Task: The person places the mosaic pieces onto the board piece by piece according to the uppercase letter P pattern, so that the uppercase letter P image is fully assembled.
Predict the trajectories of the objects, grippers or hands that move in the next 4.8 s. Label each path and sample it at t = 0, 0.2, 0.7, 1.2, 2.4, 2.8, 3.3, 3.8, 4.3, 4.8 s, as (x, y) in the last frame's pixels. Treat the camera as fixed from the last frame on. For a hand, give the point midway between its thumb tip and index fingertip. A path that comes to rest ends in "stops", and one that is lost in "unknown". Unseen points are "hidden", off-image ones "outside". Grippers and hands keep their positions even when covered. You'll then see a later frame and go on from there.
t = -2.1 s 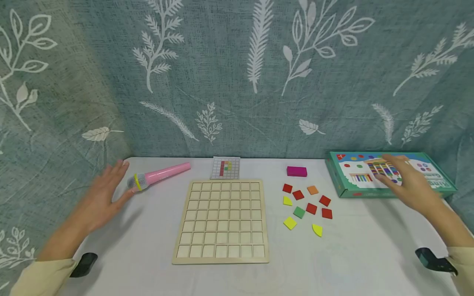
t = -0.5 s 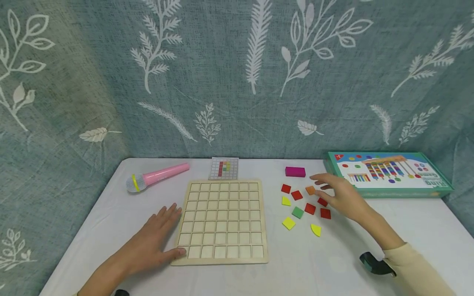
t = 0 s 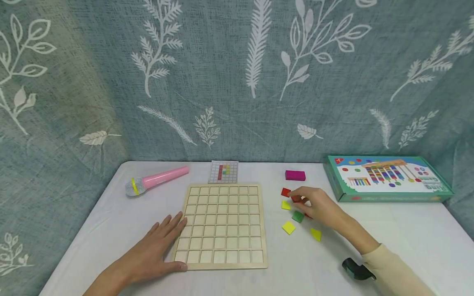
yellow quarter-circle tile: (286, 206) (286, 206) (285, 204) (284, 203) (249, 198) (239, 198) (233, 199) stops
right hand: (279, 200) (274, 201) (271, 203) (271, 202) (234, 191) (225, 190) (220, 192) (219, 192) (226, 191) (266, 183)

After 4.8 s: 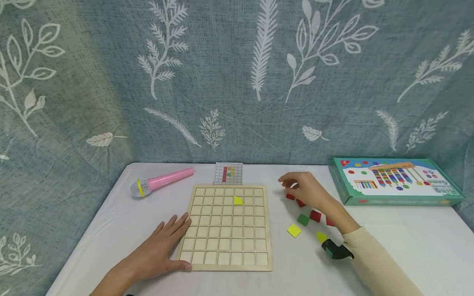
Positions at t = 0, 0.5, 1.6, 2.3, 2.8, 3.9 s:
orange square tile: (316, 196) (316, 196) (314, 195) (286, 193) (260, 197) (227, 199)
right hand: (270, 185) (296, 190) (297, 188) (271, 188) (245, 192) (213, 193)

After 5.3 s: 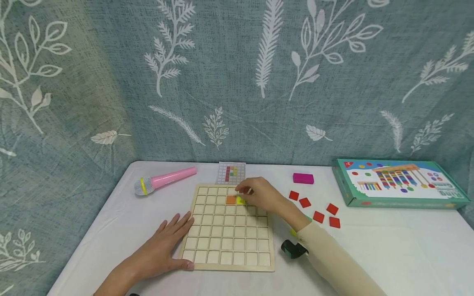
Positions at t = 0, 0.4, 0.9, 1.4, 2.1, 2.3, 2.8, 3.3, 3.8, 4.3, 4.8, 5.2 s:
red square tile: (294, 196) (294, 196) (294, 196) (293, 194) (286, 195) (277, 194) (253, 193) (231, 195) (221, 198) stops
right hand: (229, 193) (261, 188) (278, 191) (278, 190) (272, 187) (263, 186) (239, 186) (217, 189) (208, 192) (207, 194) (210, 193) (230, 189)

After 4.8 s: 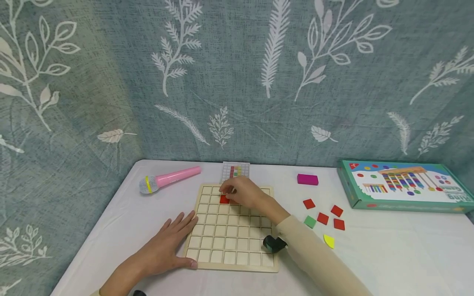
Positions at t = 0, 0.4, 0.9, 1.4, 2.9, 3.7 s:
red square tile: (309, 204) (309, 204) (309, 204) (309, 204) (290, 201) (257, 201)
right hand: (214, 193) (234, 189) (268, 192) (293, 200) (275, 195) (243, 195)

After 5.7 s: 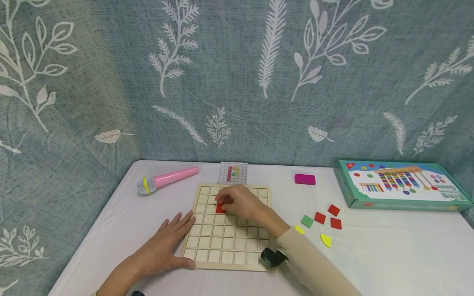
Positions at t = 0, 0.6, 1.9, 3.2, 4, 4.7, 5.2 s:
red square tile: (334, 210) (334, 210) (333, 208) (313, 201) (267, 203) (235, 213) (221, 217)
right hand: (211, 202) (247, 195) (317, 204) (296, 195) (253, 196) (221, 207) (208, 209)

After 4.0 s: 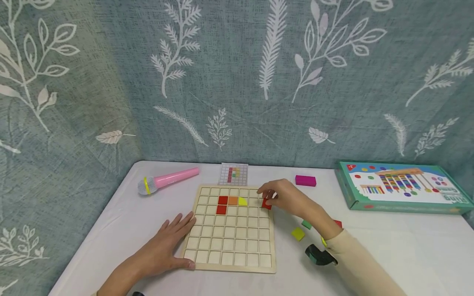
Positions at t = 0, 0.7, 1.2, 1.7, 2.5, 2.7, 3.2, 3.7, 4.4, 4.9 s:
red square tile: (267, 204) (235, 214) (220, 218) stops
right hand: (253, 197) (221, 207) (208, 210) (205, 213) (206, 213) (207, 213) (233, 207) (273, 205) (305, 213) (304, 213)

